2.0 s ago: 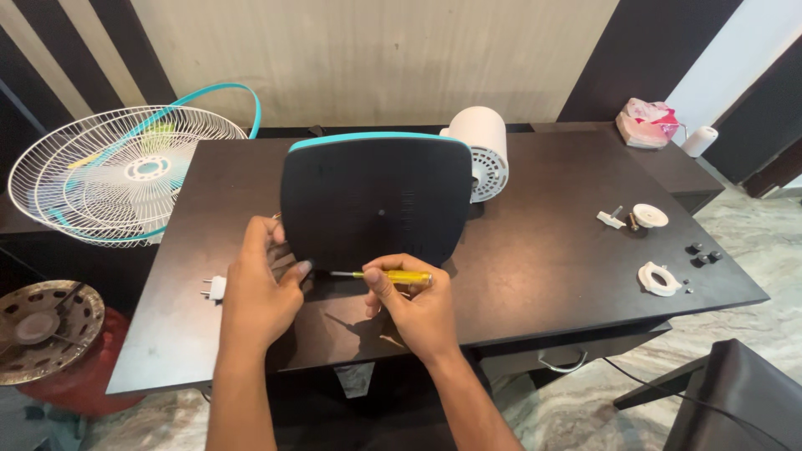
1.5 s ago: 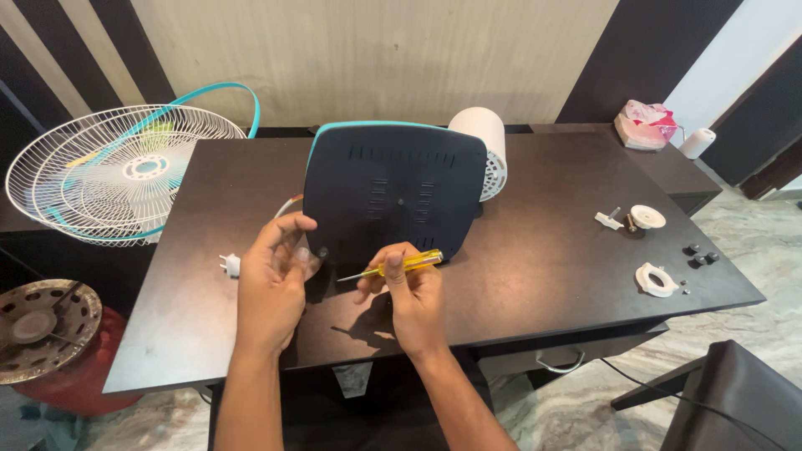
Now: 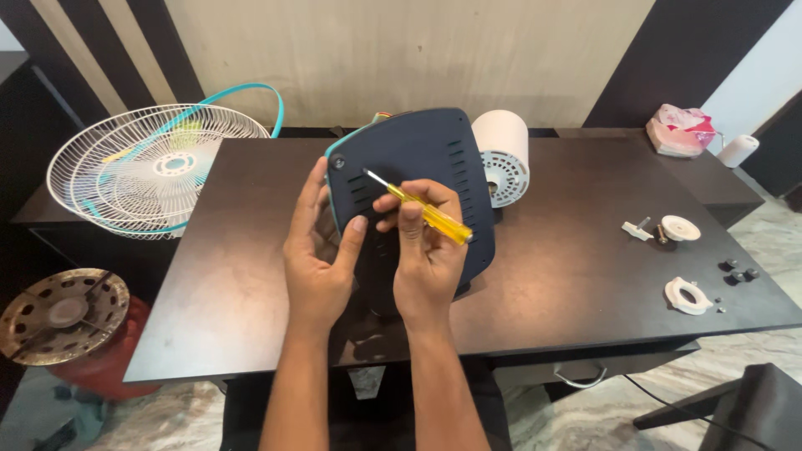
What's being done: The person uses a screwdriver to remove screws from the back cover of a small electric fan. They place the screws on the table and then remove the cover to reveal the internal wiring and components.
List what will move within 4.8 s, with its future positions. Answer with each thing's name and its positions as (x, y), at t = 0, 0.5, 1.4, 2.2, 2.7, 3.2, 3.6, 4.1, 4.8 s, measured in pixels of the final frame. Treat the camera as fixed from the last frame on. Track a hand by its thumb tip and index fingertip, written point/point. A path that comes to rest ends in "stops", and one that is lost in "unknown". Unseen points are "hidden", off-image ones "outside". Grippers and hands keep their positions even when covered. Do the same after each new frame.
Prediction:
table fan body with dark base and white motor: (411, 207) (406, 218) (412, 221) stops
yellow screwdriver: (421, 209) (428, 194) (396, 171) (384, 169) (368, 177) (368, 180) (369, 180) (361, 188) (372, 173)
left hand: (365, 219)/(325, 159) (368, 228)/(326, 168) (369, 227)/(330, 169) (369, 226)/(330, 169) (372, 228)/(335, 168) (373, 228)/(336, 170) (375, 230)/(339, 173) stops
right hand: (410, 203)/(404, 187) (400, 190)/(405, 172) (367, 170)/(403, 153) (373, 170)/(395, 126) (374, 175)/(381, 150) (359, 185)/(370, 162) (377, 176)/(373, 158) (353, 197)/(352, 161) (384, 178)/(396, 165)

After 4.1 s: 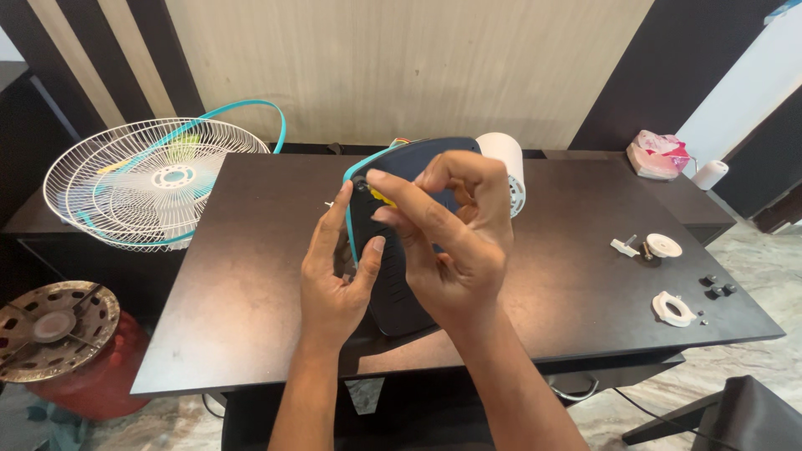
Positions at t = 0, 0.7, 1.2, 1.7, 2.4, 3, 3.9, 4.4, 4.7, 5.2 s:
yellow screwdriver: (385, 197) (394, 184) (385, 185) (390, 178) (388, 182) (382, 188) (386, 183) (393, 183) (392, 185) (400, 183)
right hand: (375, 206)/(380, 172) (403, 189)/(418, 176) (378, 201)/(401, 186) (403, 183)/(420, 158) (410, 187)/(407, 178) (396, 196)/(401, 176) (408, 191)/(403, 168) (413, 185)/(408, 160) (404, 188)/(410, 170) (413, 186)/(424, 161)

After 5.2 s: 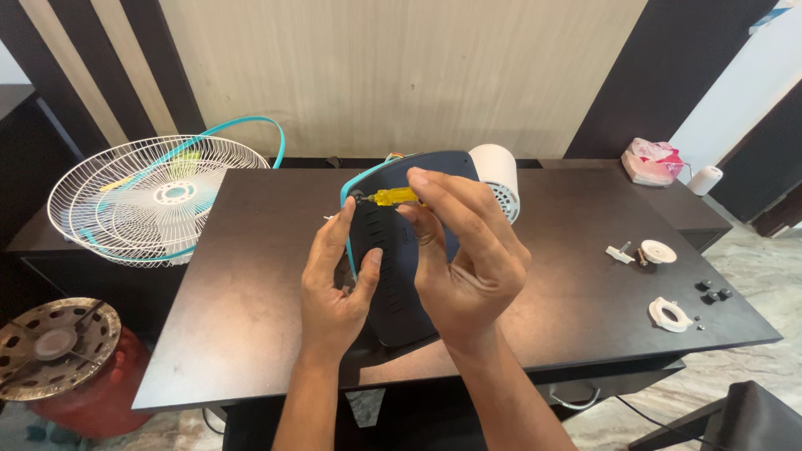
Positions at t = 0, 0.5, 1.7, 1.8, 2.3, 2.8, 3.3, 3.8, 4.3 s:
right hand: (407, 200)/(416, 175) (404, 206)/(406, 187) (413, 203)/(435, 185) (409, 204)/(429, 183) (407, 205)/(415, 182) (417, 206)/(424, 185) (413, 211)/(424, 194) (412, 191)/(421, 163) (405, 208)/(408, 195)

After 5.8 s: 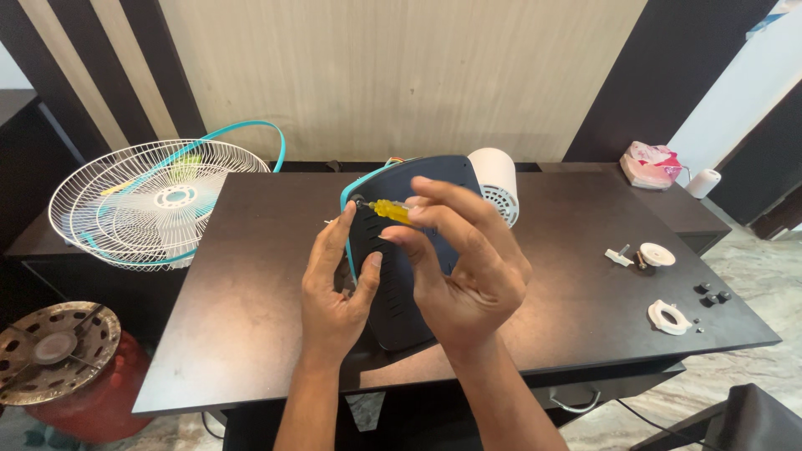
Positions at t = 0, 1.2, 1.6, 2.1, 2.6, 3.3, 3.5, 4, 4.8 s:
right hand: (388, 228)/(414, 210) (391, 220)/(407, 198) (394, 216)/(403, 198) (406, 211)/(422, 198) (408, 213)/(427, 200) (405, 218)/(406, 205) (391, 225)/(397, 213) (407, 219)/(425, 218) (388, 226)/(403, 197)

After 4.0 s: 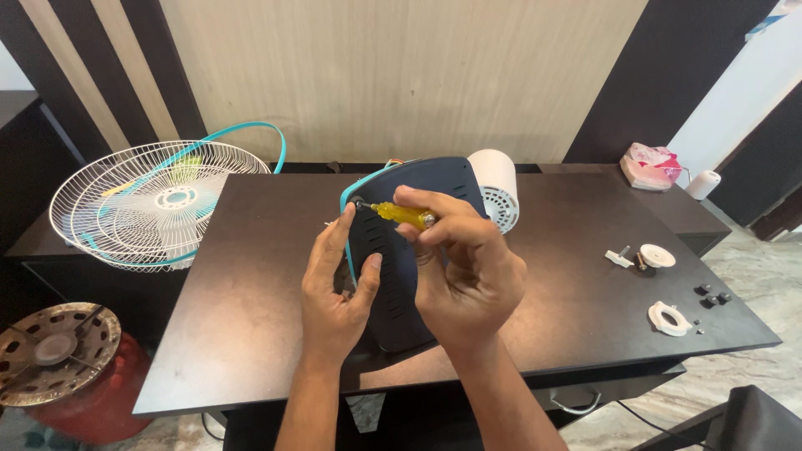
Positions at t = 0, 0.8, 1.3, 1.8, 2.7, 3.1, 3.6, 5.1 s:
yellow screwdriver: (401, 214) (389, 208) (442, 227) (425, 269) (426, 273) (448, 271) (452, 277) (451, 303)
black rubber foot with screw: (357, 203) (358, 202) (358, 203) (364, 204) (375, 196) (419, 223) (436, 262) (414, 293)
left hand: (380, 258)/(351, 206) (381, 257)/(352, 206) (379, 256)/(349, 206) (380, 254)/(357, 207) (382, 204)/(367, 180) (406, 237)/(415, 221) (419, 275)/(431, 251) (413, 291)/(401, 286)
right hand: (408, 221)/(426, 220) (389, 227)/(403, 199) (479, 218)/(502, 181) (402, 258)/(421, 221) (404, 260)/(415, 239) (439, 256)/(428, 235) (431, 266)/(423, 257) (413, 305)/(412, 292)

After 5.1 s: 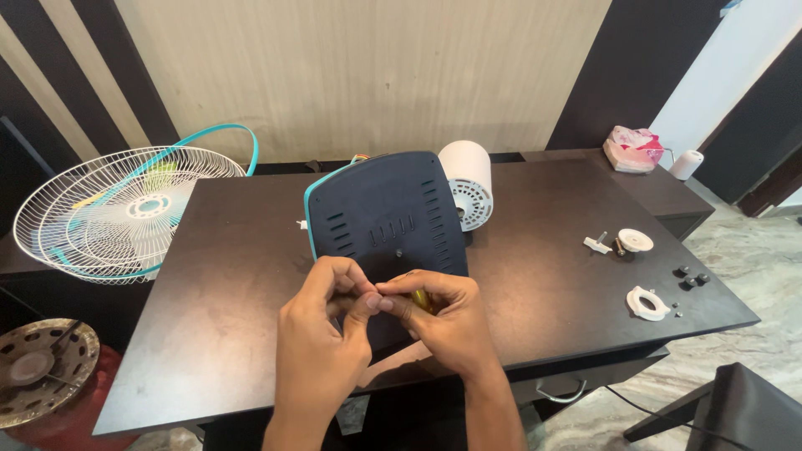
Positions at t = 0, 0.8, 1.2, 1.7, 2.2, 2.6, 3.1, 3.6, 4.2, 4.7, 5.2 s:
table fan body with dark base and white motor: (388, 246) (388, 246) (388, 246) (388, 246) (388, 246) (388, 246) (395, 248) (360, 249) stops
yellow screwdriver: (422, 299) (445, 300) (461, 300) (753, 304) (761, 304) (775, 297) (503, 287) (474, 302) (460, 305) stops
black rubber foot with screw: (377, 293) (396, 282) (422, 286) (726, 286) (729, 295) (712, 290) stops
left hand: (379, 290)/(366, 286) (388, 280)/(372, 285) (413, 290)/(389, 295) (509, 363)/(493, 352) (507, 357)/(496, 347) (418, 302)/(405, 303) (342, 293)/(311, 244) (296, 269)/(276, 234) (332, 268)/(284, 236) (332, 271)/(288, 241) (325, 269)/(294, 252)
right hand: (383, 303)/(382, 291) (399, 288)/(400, 283) (417, 285)/(415, 281) (721, 281)/(723, 276) (728, 294)/(729, 288) (735, 280)/(746, 262) (465, 274)/(466, 261) (432, 289)/(442, 288) (408, 304)/(440, 286) (411, 299)/(444, 284) (405, 308)/(439, 293)

